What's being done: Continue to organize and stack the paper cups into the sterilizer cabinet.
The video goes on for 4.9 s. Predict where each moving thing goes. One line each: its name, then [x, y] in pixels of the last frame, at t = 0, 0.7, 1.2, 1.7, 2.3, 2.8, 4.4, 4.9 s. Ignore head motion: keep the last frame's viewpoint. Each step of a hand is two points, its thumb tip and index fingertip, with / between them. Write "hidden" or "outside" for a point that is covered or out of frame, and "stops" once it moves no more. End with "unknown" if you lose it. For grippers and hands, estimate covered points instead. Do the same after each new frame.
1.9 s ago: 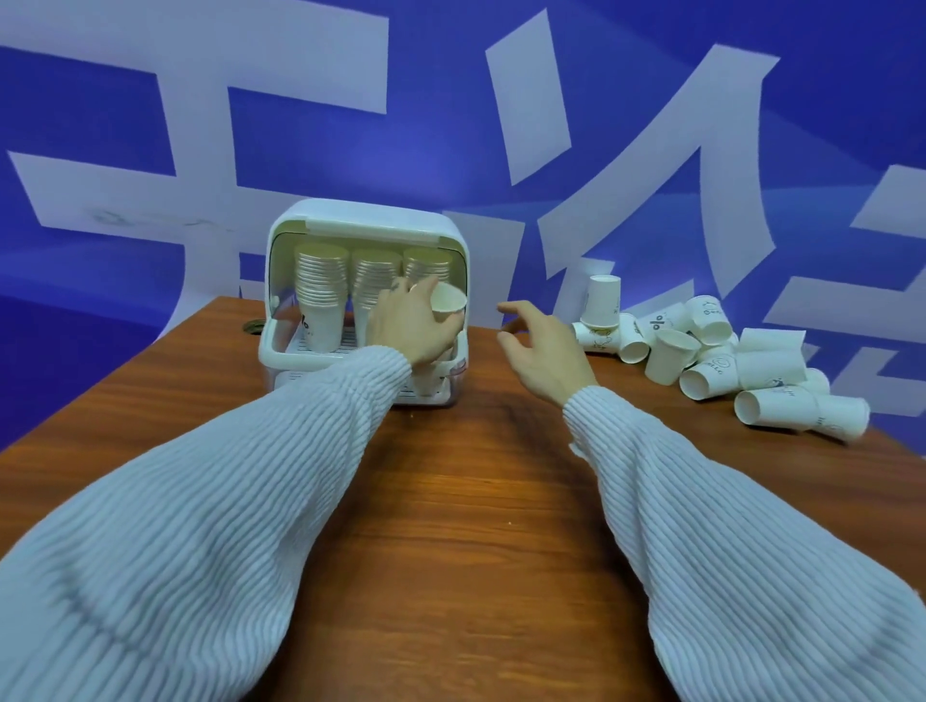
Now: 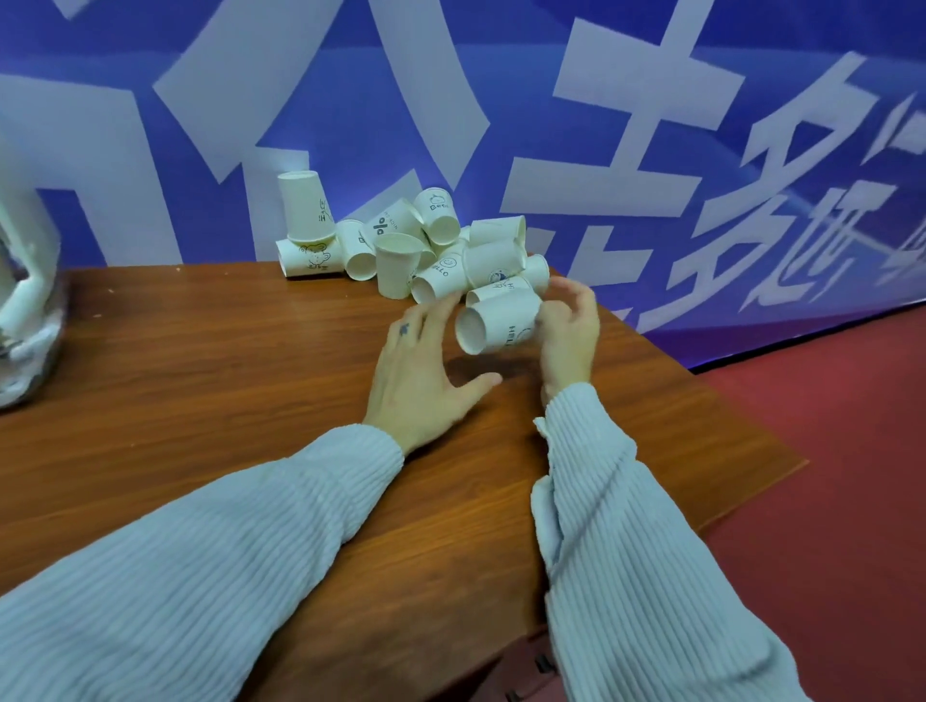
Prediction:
white paper cup with HELLO smiley: [499, 321] [441, 331] [328, 350] outside outside outside hidden hidden
white printed paper cup: [496, 291] [500, 304] [441, 338] outside outside hidden hidden hidden
white paper cup with blue logo: [493, 262] [493, 262] [493, 262] [493, 262] [493, 262] [493, 262] [408, 291] [385, 303]
left hand: [496, 372]/[453, 292] [465, 348]/[430, 302] [380, 344]/[329, 290] outside outside outside [410, 299]/[353, 274] unknown
right hand: [538, 310]/[541, 281] [523, 311]/[527, 293] [474, 342]/[475, 325] outside outside [38, 265]/[43, 239] [417, 321]/[438, 289] [441, 255]/[480, 268]

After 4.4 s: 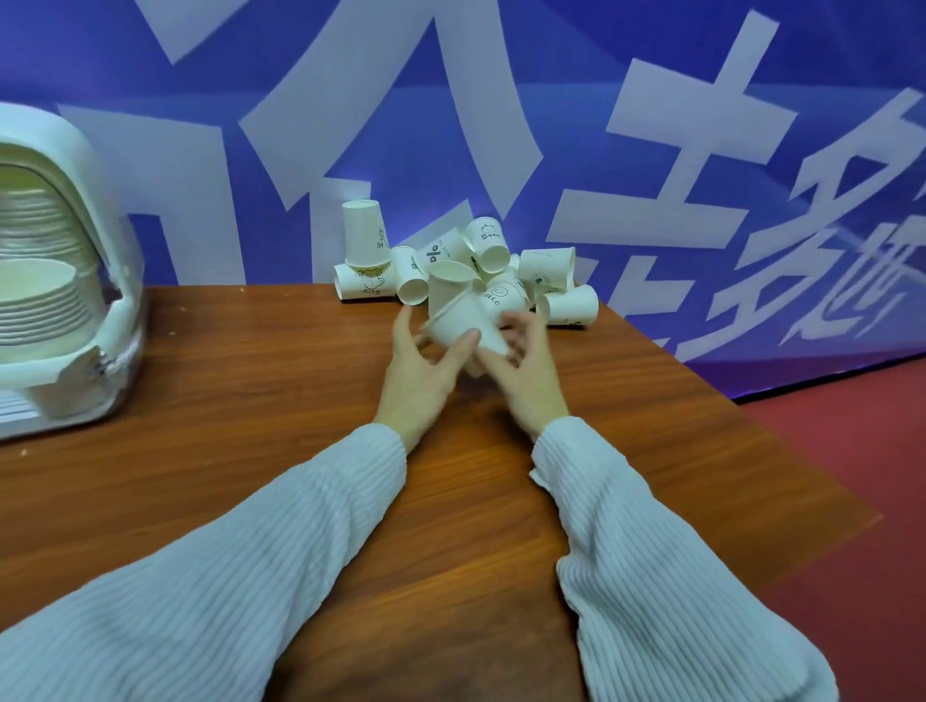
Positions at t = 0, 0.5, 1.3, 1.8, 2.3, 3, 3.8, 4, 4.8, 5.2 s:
white paper cup with blue logo: [467, 321] [447, 332] [410, 352] [11, 265] outside outside hidden hidden hidden hidden
white paper cup with HELLO smiley: [503, 297] [495, 302] [488, 330] [172, 211] outside hidden hidden hidden hidden hidden
white paper cup with blue logo: [450, 282] [450, 282] [450, 282] [450, 282] [450, 282] [450, 282] [450, 282] [450, 282] [327, 334] [317, 333]
right hand: [476, 351]/[496, 320] [497, 285]/[532, 298] [480, 345]/[477, 348] [160, 238]/[148, 236] outside outside/[39, 239] [308, 327]/[318, 304] [421, 313]/[434, 290] [319, 327]/[316, 325] [349, 227]/[378, 192]

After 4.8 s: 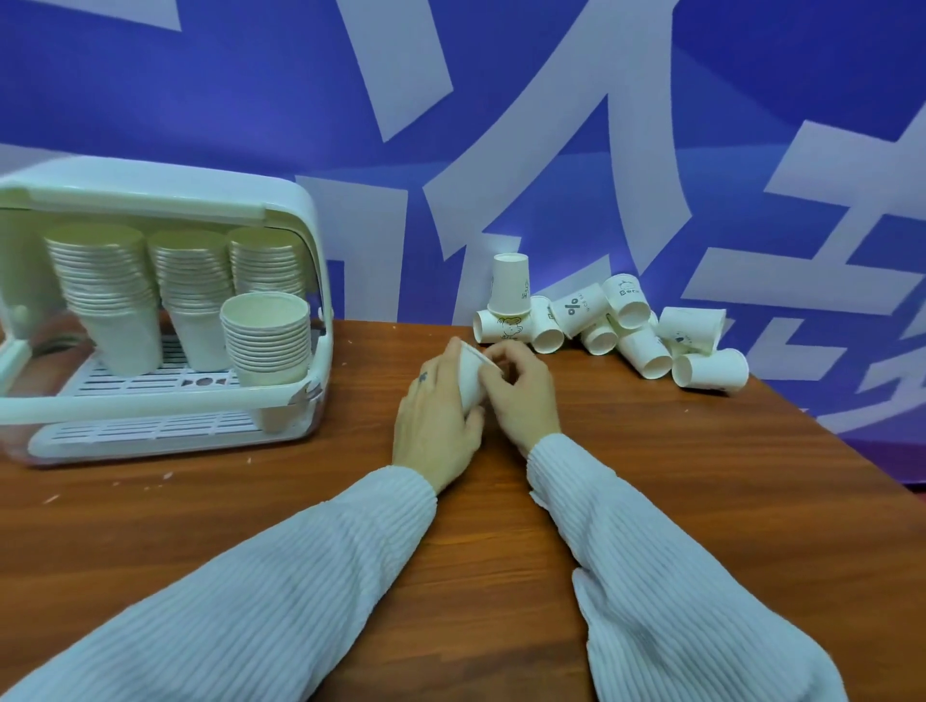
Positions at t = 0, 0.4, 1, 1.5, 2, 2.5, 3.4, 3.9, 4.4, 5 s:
white paper cup with blue logo: [472, 376] [461, 374] [431, 338] [360, 409] [346, 399] [292, 357] [162, 268] [288, 301] hidden hidden
white paper cup with small lettering: [509, 284] [509, 279] [489, 269] [369, 372] [405, 400] [342, 357] [266, 303] hidden hidden hidden
stack of nested paper cups: [269, 347] [269, 347] [269, 347] [269, 347] [269, 347] [269, 347] [269, 347] [282, 340] [139, 305] [117, 334]
left hand: [486, 403]/[449, 332] [469, 390]/[430, 334] [438, 353]/[381, 308] [357, 434]/[316, 381] [342, 423]/[293, 373] [273, 386]/[236, 331] [188, 300]/[28, 239] [278, 295]/[247, 276] [165, 310]/[65, 264] [153, 294]/[76, 235]
right hand: [482, 374]/[479, 372] [503, 279]/[531, 247] [495, 311]/[523, 278] [462, 364]/[466, 342] [396, 391]/[385, 337] [339, 347]/[347, 303] [285, 357]/[272, 266] [311, 346]/[338, 268] [312, 357]/[341, 285] [340, 376]/[362, 309]

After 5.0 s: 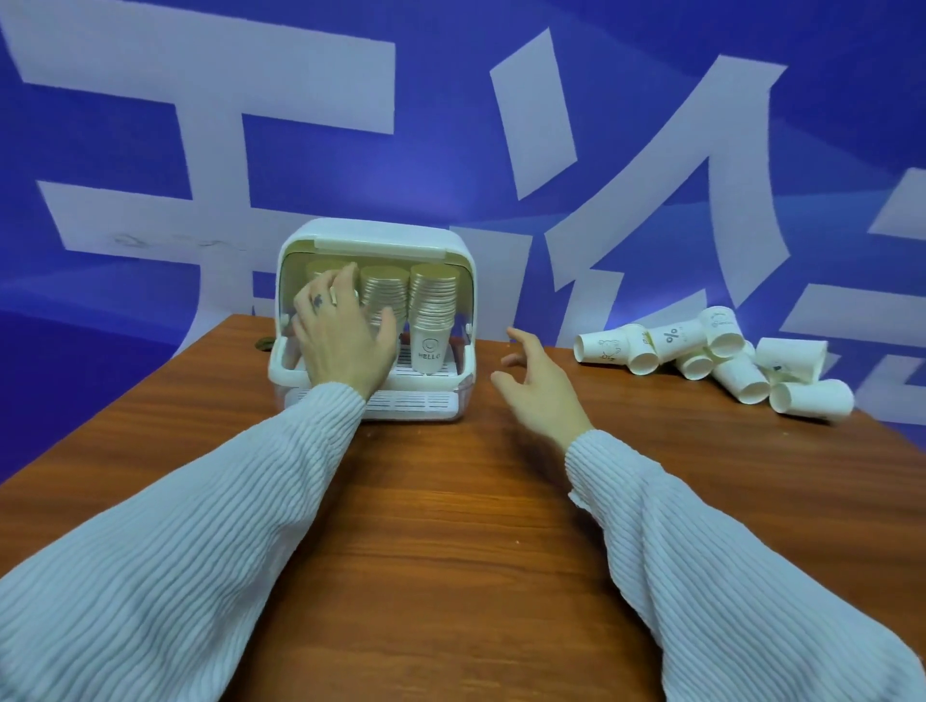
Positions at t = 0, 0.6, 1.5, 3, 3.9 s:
white paper cup with black drawing: [600, 347] [600, 347] [618, 349] [491, 326] [258, 296]
white paper cup with black lettering: [639, 350] [639, 350] [638, 339] [560, 322] [311, 250]
left hand: [387, 307]/[349, 269] [631, 387]/[619, 361] [621, 365]/[605, 338] [510, 332]/[466, 294] [284, 306]/[206, 277]
right hand: [497, 371]/[511, 324] [665, 388]/[658, 379] [641, 356]/[653, 345] [582, 336]/[577, 342] [324, 268]/[322, 264]

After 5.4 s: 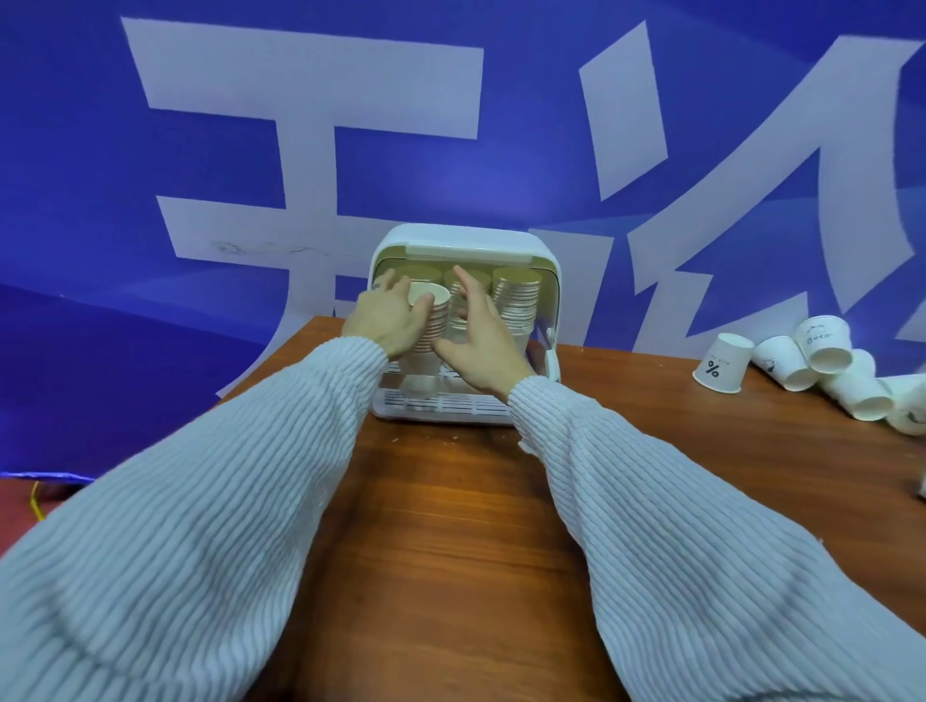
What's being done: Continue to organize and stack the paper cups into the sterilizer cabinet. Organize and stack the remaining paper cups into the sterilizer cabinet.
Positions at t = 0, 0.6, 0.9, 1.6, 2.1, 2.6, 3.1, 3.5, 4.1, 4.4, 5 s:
white paper cup with dark logo: [910, 408] [910, 408] [910, 408] [910, 408] [913, 406] [785, 398] [503, 305] [474, 353] hidden hidden hidden
white paper cup with percent sign: outside outside [897, 485] [811, 481] [798, 469] [690, 398] [443, 322] [428, 319] [484, 322] [482, 342] [481, 341]
left hand: [427, 293]/[405, 282] [654, 380]/[642, 362] [803, 448]/[794, 424] [902, 515]/[876, 439] [887, 493]/[847, 420] [785, 433]/[723, 379] [483, 335]/[427, 312] [453, 336]/[398, 296] [495, 340]/[468, 308] [492, 341]/[455, 335] [530, 342]/[520, 322]
right hand: [433, 343]/[457, 268] [690, 396]/[693, 363] outside outside outside [843, 430]/[847, 408] [518, 328]/[506, 320] [472, 349]/[467, 341] [537, 363]/[527, 356] [541, 365]/[530, 356] [627, 376]/[617, 363]

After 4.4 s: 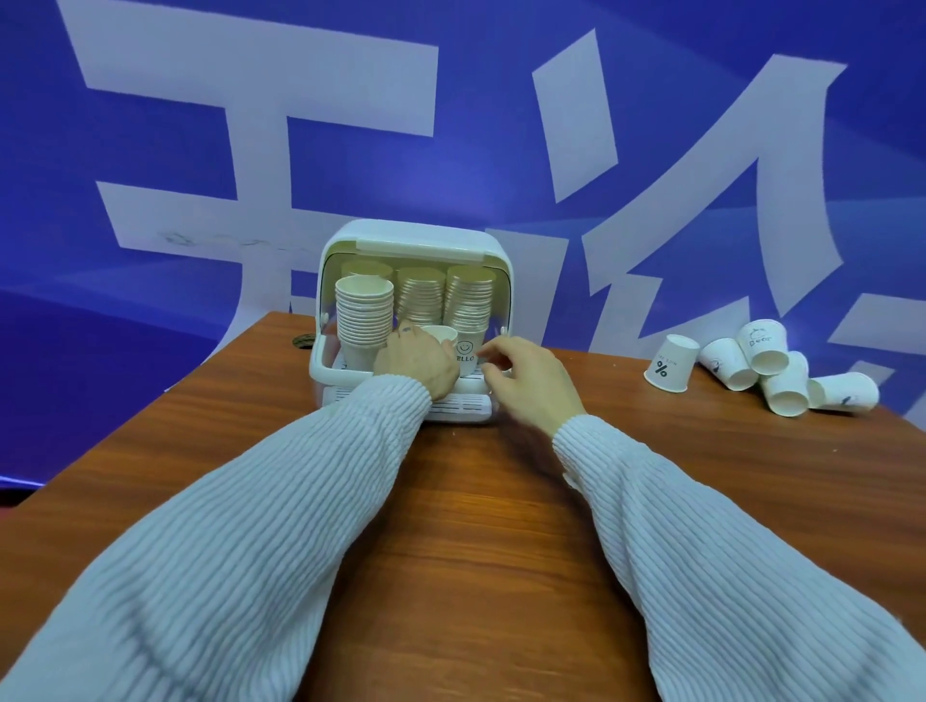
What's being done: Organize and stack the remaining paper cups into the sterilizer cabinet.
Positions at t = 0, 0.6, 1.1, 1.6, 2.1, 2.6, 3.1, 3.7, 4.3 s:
white paper cup with percent sign: [671, 363] [671, 363] [671, 363] [666, 362] [643, 397] [647, 402] [601, 364] [397, 336] [425, 291]
white paper cup with animal drawing: [764, 346] [764, 346] [764, 346] [764, 346] [763, 335] [768, 325] [674, 322] [439, 308] [442, 342]
left hand: [443, 339]/[408, 332] [479, 340]/[472, 320] [669, 420]/[668, 393] [674, 416]/[635, 355] [675, 415]/[639, 358] [669, 411]/[631, 355] [633, 369]/[587, 325] [412, 329]/[360, 288] [433, 296]/[399, 246]
right hand: [489, 363]/[480, 354] [574, 374]/[566, 362] [676, 384]/[689, 357] [692, 357]/[702, 358] [748, 343]/[757, 325] [753, 322]/[783, 307] [673, 324]/[699, 311] [457, 312]/[453, 324] [473, 329]/[451, 308]

